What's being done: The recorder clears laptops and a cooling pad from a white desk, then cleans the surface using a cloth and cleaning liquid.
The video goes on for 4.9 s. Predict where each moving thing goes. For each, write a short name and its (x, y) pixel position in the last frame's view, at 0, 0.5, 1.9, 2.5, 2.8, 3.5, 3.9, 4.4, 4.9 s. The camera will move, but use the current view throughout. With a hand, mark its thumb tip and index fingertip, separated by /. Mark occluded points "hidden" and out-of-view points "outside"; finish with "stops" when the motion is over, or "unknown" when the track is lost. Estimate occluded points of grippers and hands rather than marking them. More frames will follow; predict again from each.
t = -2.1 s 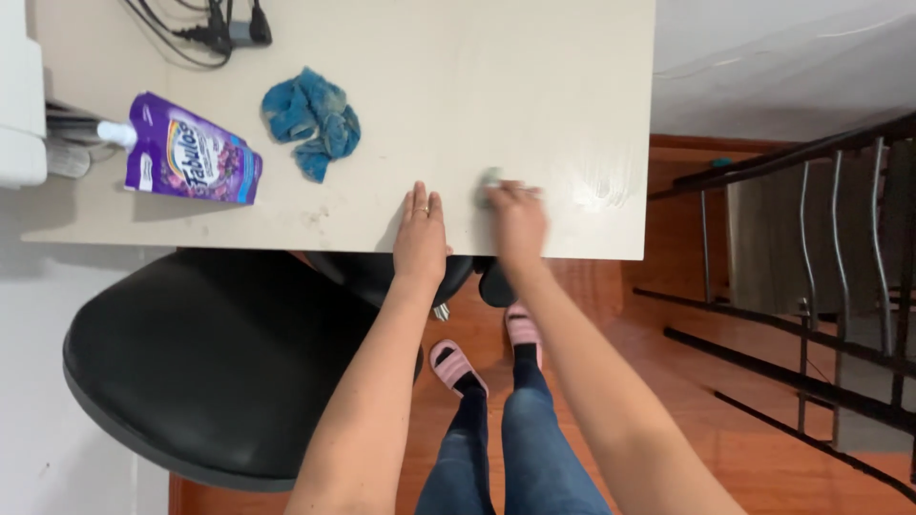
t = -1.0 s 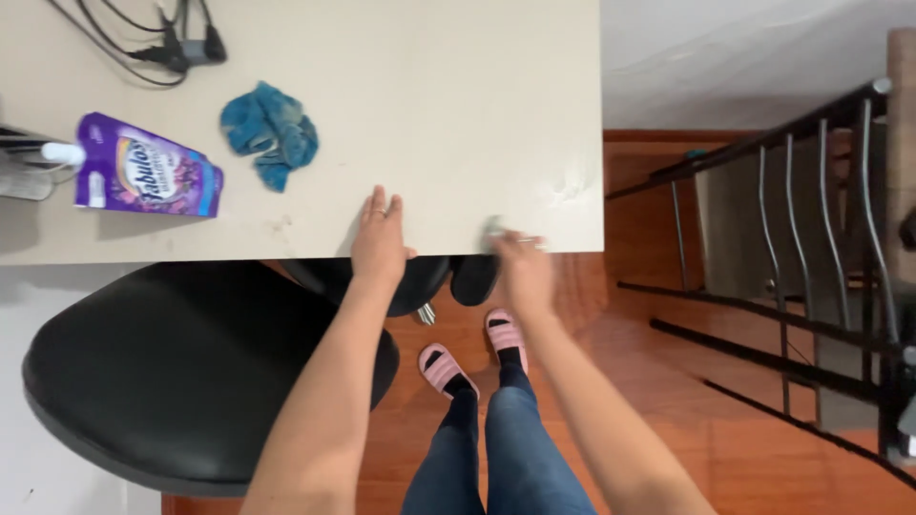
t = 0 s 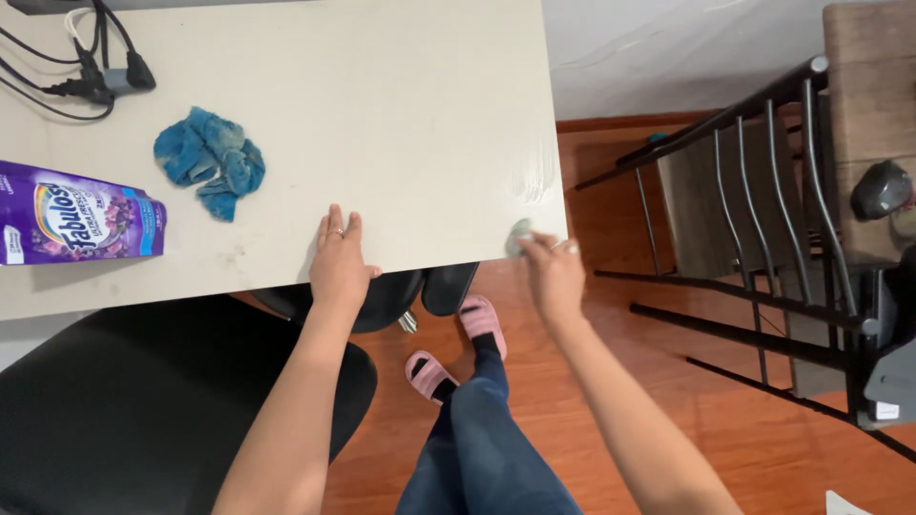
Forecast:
gray-green scouring pad: (521, 237) (456, 162) (286, 30) (276, 258) (175, 258) (197, 265) (193, 278) (165, 279) (196, 90)
blue cloth: (210, 160) (210, 160) (355, 134) (252, 232) stops
left hand: (374, 274)/(354, 213) (381, 277)/(359, 207) (436, 163)/(429, 141) (194, 325)/(151, 330) (196, 325)/(136, 332) (189, 325)/(114, 313) (191, 328)/(108, 313) (188, 327)/(124, 313) (185, 327)/(124, 316)
right hand: (532, 256)/(519, 240) (466, 182)/(458, 174) (308, 48)/(273, 11) (312, 265)/(272, 267) (213, 260)/(175, 258) (220, 277)/(190, 281) (216, 290)/(186, 293) (195, 295)/(160, 303) (211, 96)/(185, 82)

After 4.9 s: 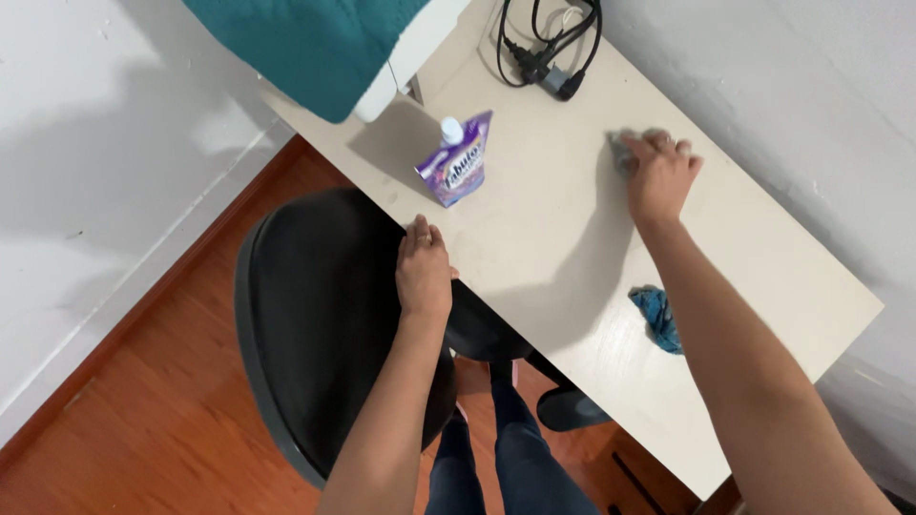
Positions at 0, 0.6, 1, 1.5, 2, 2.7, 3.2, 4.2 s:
gray-green scouring pad: (628, 150) (577, 161) (632, 224) (633, 90) (646, 136) (415, 239) (376, 214) (569, 238)
left hand: (449, 265)/(428, 224) (457, 264)/(435, 220) (493, 265)/(468, 218) (509, 255)/(483, 228) (513, 277)/(470, 239) (416, 261)/(397, 255) (405, 241)/(372, 217) (599, 286)/(581, 246)
right hand: (635, 162)/(626, 140) (582, 186)/(563, 161) (644, 267)/(625, 226) (625, 125)/(621, 87) (638, 167)/(639, 131) (418, 283)/(401, 247) (388, 243)/(369, 214) (556, 275)/(562, 234)

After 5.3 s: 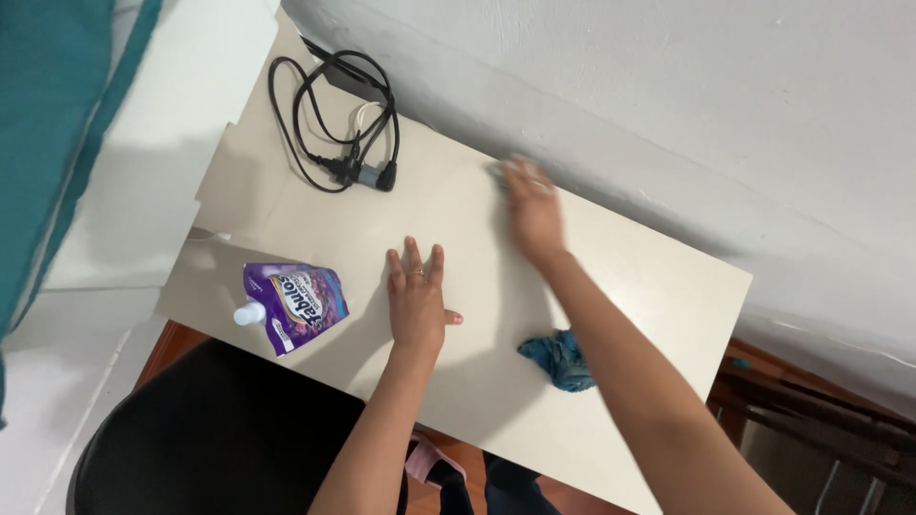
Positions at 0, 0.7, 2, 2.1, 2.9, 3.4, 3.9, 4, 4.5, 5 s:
gray-green scouring pad: (511, 173) (575, 221) (478, 286) (516, 273) (523, 298) (673, 373) (518, 382) (502, 400) (672, 484) (518, 452)
blue cloth: (560, 359) (560, 359) (424, 282) (427, 283) (445, 287) stops
left hand: (460, 323)/(438, 247) (445, 329)/(427, 253) (432, 306)/(432, 284) (437, 308)/(438, 285) (474, 336)/(487, 299) (467, 346)/(482, 304) (466, 381)/(473, 353) (455, 402)/(460, 373) (422, 418)/(424, 388) (419, 421)/(425, 389)
right hand: (519, 196)/(508, 163) (579, 247)/(573, 213) (490, 325)/(474, 290) (525, 307)/(512, 278) (521, 339)/(515, 299) (674, 406)/(669, 368) (518, 419)/(513, 381) (498, 447)/(490, 408) outside/(667, 478) (513, 485)/(511, 451)

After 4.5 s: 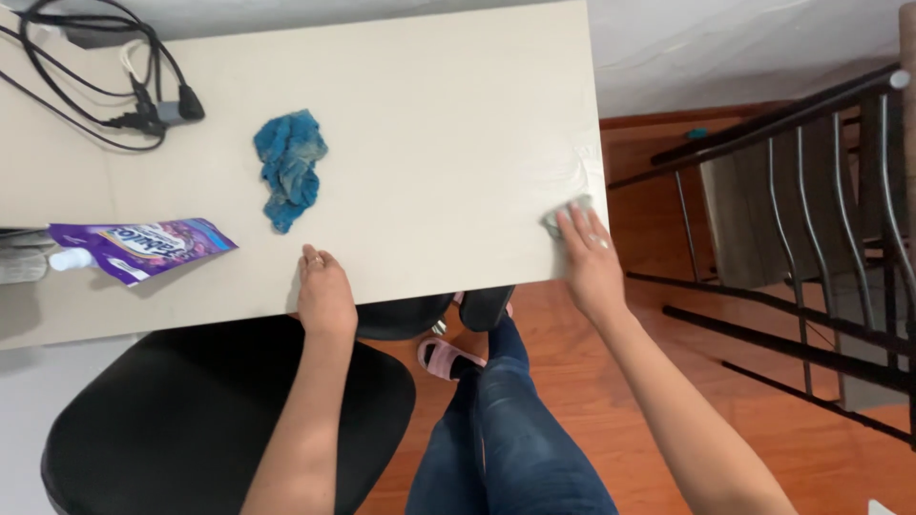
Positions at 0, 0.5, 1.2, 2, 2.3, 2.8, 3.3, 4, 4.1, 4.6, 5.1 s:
gray-green scouring pad: (570, 217) (411, 256) (566, 185) (382, 40) (216, 96) (81, 207) (28, 108) (101, 342) (105, 345) (180, 184) (252, 76)
blue cloth: (291, 166) (291, 166) (291, 166) (285, 164) (314, 209) (328, 256) stops
purple Fabuloso cleaner pouch: (143, 248) (143, 248) (143, 248) (143, 248) (143, 248) (196, 313) (183, 332) (71, 513) (55, 514) (116, 352) (37, 344)
black power cable with adapter: (100, 77) (100, 77) (100, 77) (100, 77) (100, 77) (100, 77) (97, 43) (66, 73) stops
left hand: (328, 274)/(318, 250) (326, 278)/(315, 248) (321, 277)/(314, 257) (317, 217)/(261, 172) (316, 238)/(302, 215) (148, 330)/(93, 359) (139, 341)/(130, 347) (38, 503)/(27, 513) (29, 501)/(18, 508) (136, 348)/(131, 344) (233, 211)/(185, 211)
right hand: (576, 249)/(561, 214) (423, 287)/(399, 257) (577, 217)/(562, 178) (409, 71)/(371, 33) (256, 129)/(206, 106) (128, 225)/(67, 222) (65, 134)/(3, 102) (128, 363)/(74, 350) (132, 374)/(80, 365) (212, 209)/(157, 191) (275, 103)/(230, 76)

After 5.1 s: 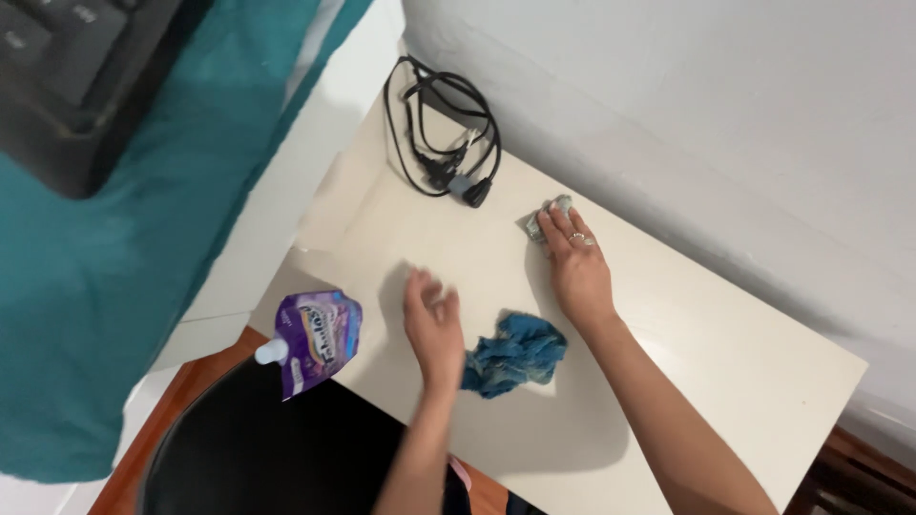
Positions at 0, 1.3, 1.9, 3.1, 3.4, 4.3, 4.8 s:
gray-green scouring pad: (550, 220) (563, 260) (392, 207) (493, 407) stops
black office chair: (272, 451) (272, 451) (272, 451) (285, 481) (340, 444) (336, 502) outside
left hand: (454, 293)/(419, 267) (449, 339)/(423, 312) (436, 356)/(399, 331) (396, 432)/(392, 413) (319, 488)/(304, 464) outside outside
right hand: (556, 251)/(544, 216) (596, 255)/(613, 220) (411, 233)/(389, 196) (458, 373)/(450, 329) (349, 506)/(346, 454) outside outside

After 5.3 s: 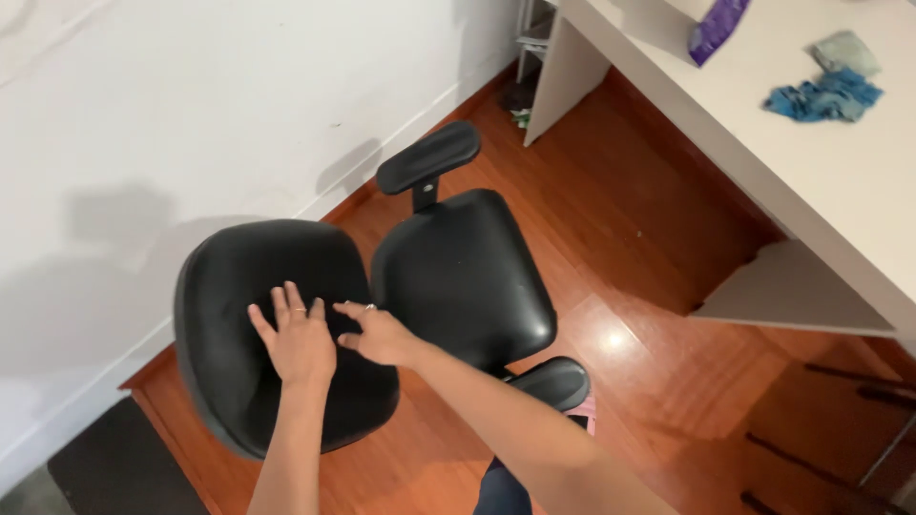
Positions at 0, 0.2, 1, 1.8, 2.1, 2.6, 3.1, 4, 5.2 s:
blue cloth: (824, 99) (824, 99) (824, 99) (824, 99) (824, 99) (824, 99) (824, 99) (824, 99) (808, 85)
black office chair: (386, 300) (318, 333) (236, 372) (618, 112) stops
left hand: (320, 341)/(317, 306) (237, 359)/(194, 328) (201, 400)/(167, 370) (489, 231)/(486, 206) (569, 182)/(544, 154) (514, 130)/(495, 147) (490, 86)/(494, 112) (500, 80)/(491, 115) (613, 194)/(608, 185)
right hand: (340, 341)/(337, 302) (314, 343)/(306, 312) (231, 406)/(192, 380) (501, 238)/(489, 198) (609, 182)/(619, 158) (654, 172)/(666, 165) (715, 241)/(750, 281) (723, 239)/(690, 254) (726, 191)/(725, 189)

